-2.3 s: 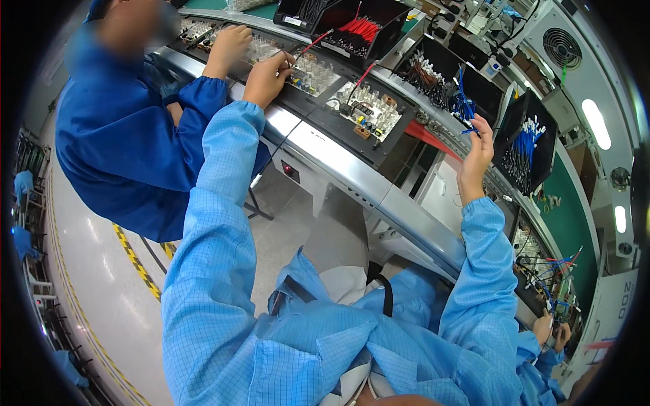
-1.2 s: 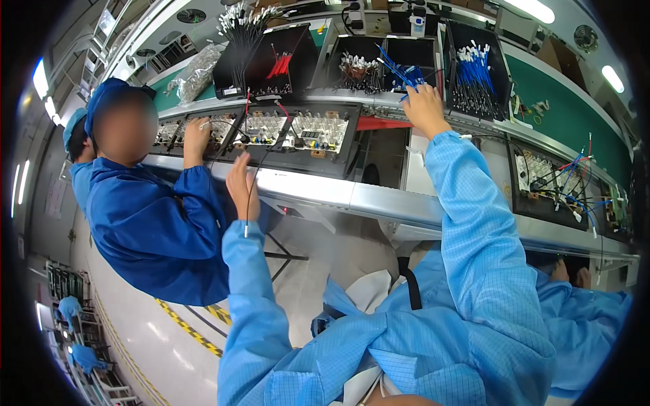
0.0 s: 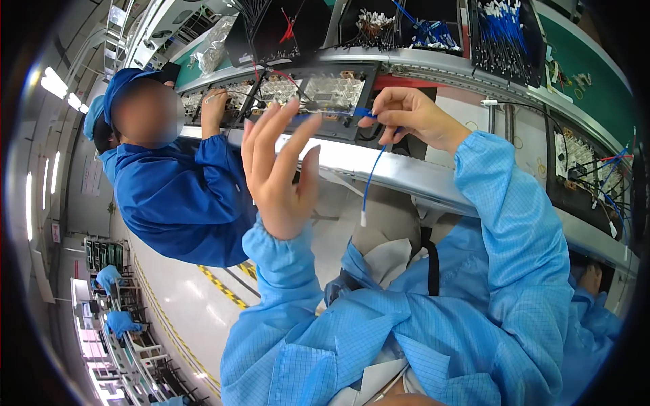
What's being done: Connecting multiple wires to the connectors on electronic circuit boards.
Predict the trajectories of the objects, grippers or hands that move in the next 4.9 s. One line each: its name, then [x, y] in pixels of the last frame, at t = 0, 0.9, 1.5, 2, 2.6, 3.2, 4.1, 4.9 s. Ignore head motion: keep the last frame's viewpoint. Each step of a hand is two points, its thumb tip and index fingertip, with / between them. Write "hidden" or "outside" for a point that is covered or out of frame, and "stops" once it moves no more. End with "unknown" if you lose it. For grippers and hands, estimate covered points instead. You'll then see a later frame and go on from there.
blue two-lead wire with ring terminal: [380, 150] [364, 117] [371, 129] [335, 164] [319, 130] [320, 123] [336, 114] [432, 71]
blue two-lead wire with ring terminal: [361, 114] [346, 133] [360, 127] [295, 160] [282, 127] [290, 128] [315, 124] [312, 169]
left hand: [308, 143]/[313, 119] [323, 168]/[329, 162] [327, 155]/[327, 152] [255, 182]/[262, 175] [255, 166]/[258, 161] [265, 166]/[270, 162] [298, 168]/[299, 157] [294, 183]/[292, 172]
right hand: [379, 114]/[376, 111] [372, 115]/[343, 122] [336, 148]/[331, 147] [330, 176]/[348, 170] [335, 132]/[335, 155] [338, 142]/[337, 159] [352, 117]/[348, 140] [398, 75]/[383, 81]

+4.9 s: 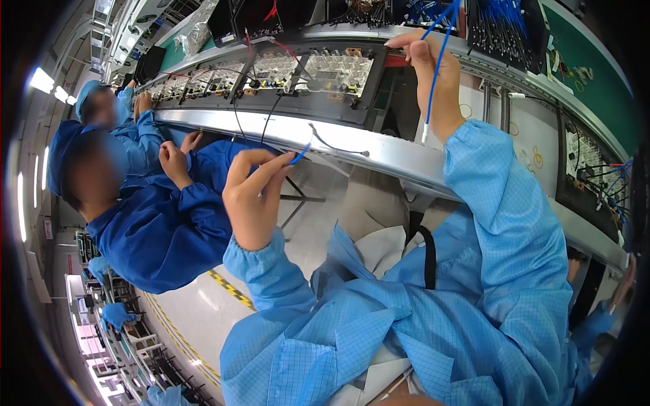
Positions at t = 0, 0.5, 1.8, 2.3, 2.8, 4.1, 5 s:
blue two-lead wire with ring terminal: [443, 46] [342, 48] [346, 43] [341, 43] [337, 46] [300, 57] [300, 57]
blue two-lead wire with ring terminal: [303, 152] [151, 103] [232, 69] [232, 70] [239, 62] [239, 70] [248, 69]
left hand: [283, 168]/[280, 156] [194, 104]/[195, 107] [241, 76]/[237, 74] [238, 73]/[235, 71] [243, 69]/[238, 68] [239, 79]/[237, 80] [248, 74]/[248, 74]
right hand: [406, 48]/[385, 54] [319, 52]/[325, 56] [326, 50]/[334, 55] [323, 51]/[333, 58] [323, 50]/[334, 57] [388, 105]/[374, 78] [379, 109]/[365, 85]

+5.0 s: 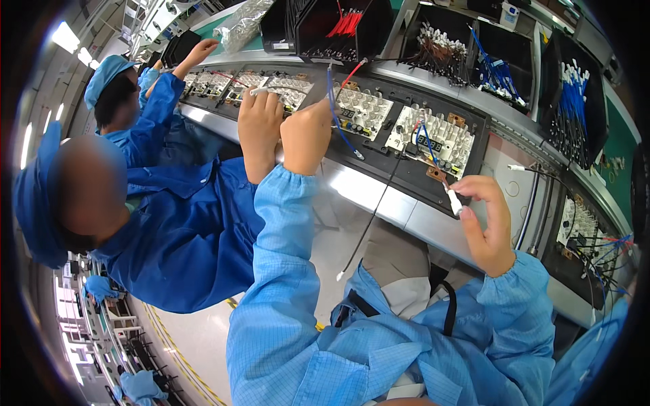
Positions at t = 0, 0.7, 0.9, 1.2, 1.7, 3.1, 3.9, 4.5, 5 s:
blue two-lead wire with ring terminal: [335, 115] [347, 105] stops
blue wire with black sleeve and white connector: hidden hidden hidden hidden hidden [288, 68] [327, 101] [325, 105] [339, 115]
blue wire with black sleeve and white connector: hidden hidden hidden hidden hidden [393, 87] [554, 144] [549, 134] [508, 69]
left hand: [328, 114]/[328, 114] [301, 140]/[302, 124] [302, 147]/[305, 131] [296, 167]/[282, 144] [294, 171]/[284, 140] [306, 114]/[309, 113] [324, 119]/[315, 116] [321, 123]/[308, 120] [330, 120]/[321, 115]
right hand: [466, 212]/[463, 192] [502, 325]/[497, 324] unknown

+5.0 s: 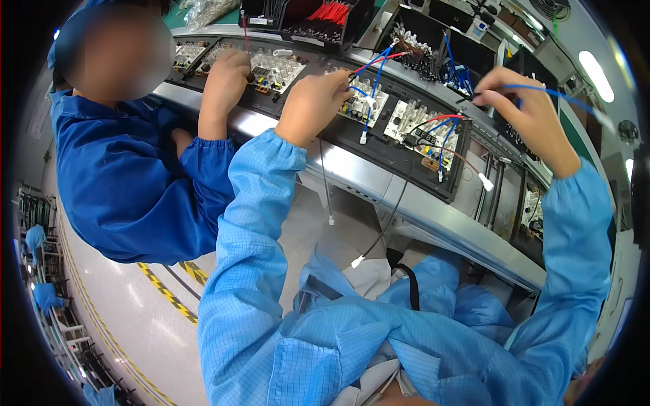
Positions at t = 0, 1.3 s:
blue wire with black sleeve and white connector: [355, 90] [340, 125]
blue wire with black sleeve and white connector: [536, 89] [467, 125]
left hand: [349, 93]/[341, 87] [303, 140]/[309, 133]
right hand: [489, 95]/[487, 93] [448, 142]/[445, 139]

